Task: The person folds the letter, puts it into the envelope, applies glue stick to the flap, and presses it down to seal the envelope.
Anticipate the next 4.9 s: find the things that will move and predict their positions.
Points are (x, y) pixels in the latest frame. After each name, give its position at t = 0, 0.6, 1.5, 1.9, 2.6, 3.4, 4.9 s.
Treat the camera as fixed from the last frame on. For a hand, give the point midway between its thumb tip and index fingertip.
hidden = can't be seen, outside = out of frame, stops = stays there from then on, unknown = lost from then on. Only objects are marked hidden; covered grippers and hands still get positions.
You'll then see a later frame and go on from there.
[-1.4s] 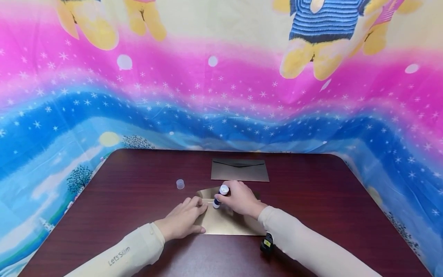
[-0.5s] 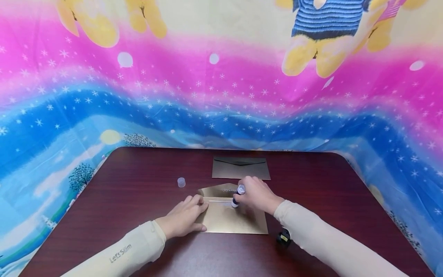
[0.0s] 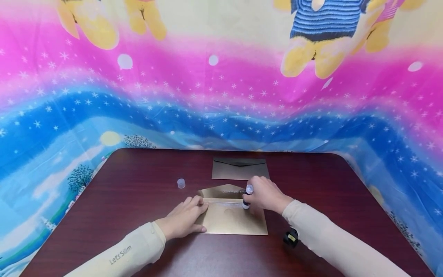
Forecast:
blue and white glue stick: (248, 197) (233, 193) (221, 197) (233, 197) (247, 197) (254, 195) (239, 186)
left hand: (209, 218) (209, 217) (209, 218) (209, 217) (209, 218) (210, 217) (233, 206)
right hand: (249, 197) (232, 195) (222, 200) (234, 200) (247, 198) (254, 193) (247, 190)

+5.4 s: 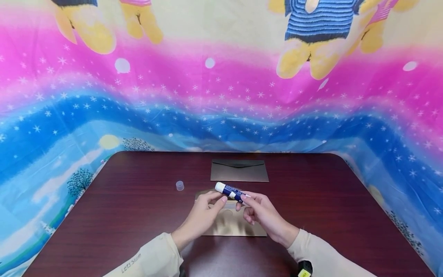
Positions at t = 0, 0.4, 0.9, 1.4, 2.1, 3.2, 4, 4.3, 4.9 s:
blue and white glue stick: (232, 193) (229, 194) (226, 196) (225, 199) (228, 203) (226, 199) (229, 197) (235, 196) (236, 197)
left hand: (230, 196) (228, 193) (224, 192) (226, 196) (227, 199) (226, 196) (228, 200) (216, 191) (190, 175)
right hand: (239, 197) (233, 202) (233, 204) (235, 215) (236, 217) (236, 213) (235, 204) (241, 201) (242, 201)

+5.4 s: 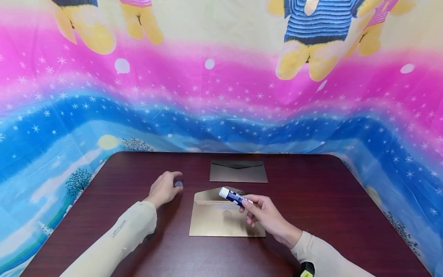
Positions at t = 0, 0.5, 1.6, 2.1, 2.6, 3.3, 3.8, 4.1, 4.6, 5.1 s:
blue and white glue stick: (235, 199) (235, 199) (234, 196) (232, 200) (230, 205) (228, 214) (227, 214) (228, 215) (228, 216) (228, 222)
translucent glue stick cap: (179, 185) (178, 185) (202, 191) (209, 195) (212, 200) (211, 212) (211, 211) (212, 213) (212, 215) (216, 218)
left hand: (183, 180) (183, 186) (206, 193) (213, 198) (217, 203) (215, 217) (216, 216) (218, 218) (218, 220) (221, 222)
right hand: (242, 202) (241, 203) (240, 201) (237, 204) (235, 210) (232, 219) (230, 220) (231, 221) (230, 223) (225, 225)

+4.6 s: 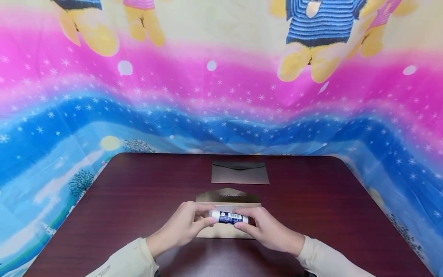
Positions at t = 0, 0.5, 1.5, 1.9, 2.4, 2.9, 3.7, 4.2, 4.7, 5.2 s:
blue and white glue stick: (230, 218) (231, 223) (240, 220) (252, 214) (269, 202) (281, 195) (301, 193) stops
translucent glue stick cap: (215, 215) (218, 218) (231, 213) (243, 204) (261, 191) (275, 184) (296, 183) stops
left hand: (220, 221) (223, 223) (221, 212) (216, 210) (212, 208) (208, 205) stops
right hand: (232, 224) (227, 226) (237, 222) (249, 213) (267, 200) (280, 192) (301, 192) (303, 195) (303, 190) (304, 188)

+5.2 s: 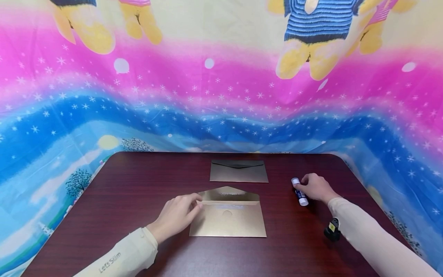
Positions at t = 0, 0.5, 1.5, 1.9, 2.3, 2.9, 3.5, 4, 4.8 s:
left hand: (204, 204) (203, 204) (203, 189) (206, 192) (210, 200) (211, 206) (214, 213) (239, 220) (231, 222)
right hand: (302, 186) (303, 186) (272, 183) (259, 192) (250, 201) (247, 208) (243, 218) stops

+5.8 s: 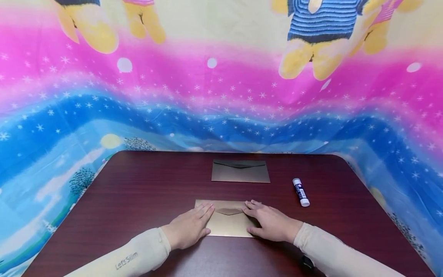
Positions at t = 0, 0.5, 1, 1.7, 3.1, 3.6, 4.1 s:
left hand: (214, 220) (213, 221) (213, 221) (214, 221) (214, 221) (217, 236) (218, 244)
right hand: (247, 220) (223, 220) (224, 222) (254, 221) (254, 222) (254, 235) (252, 242)

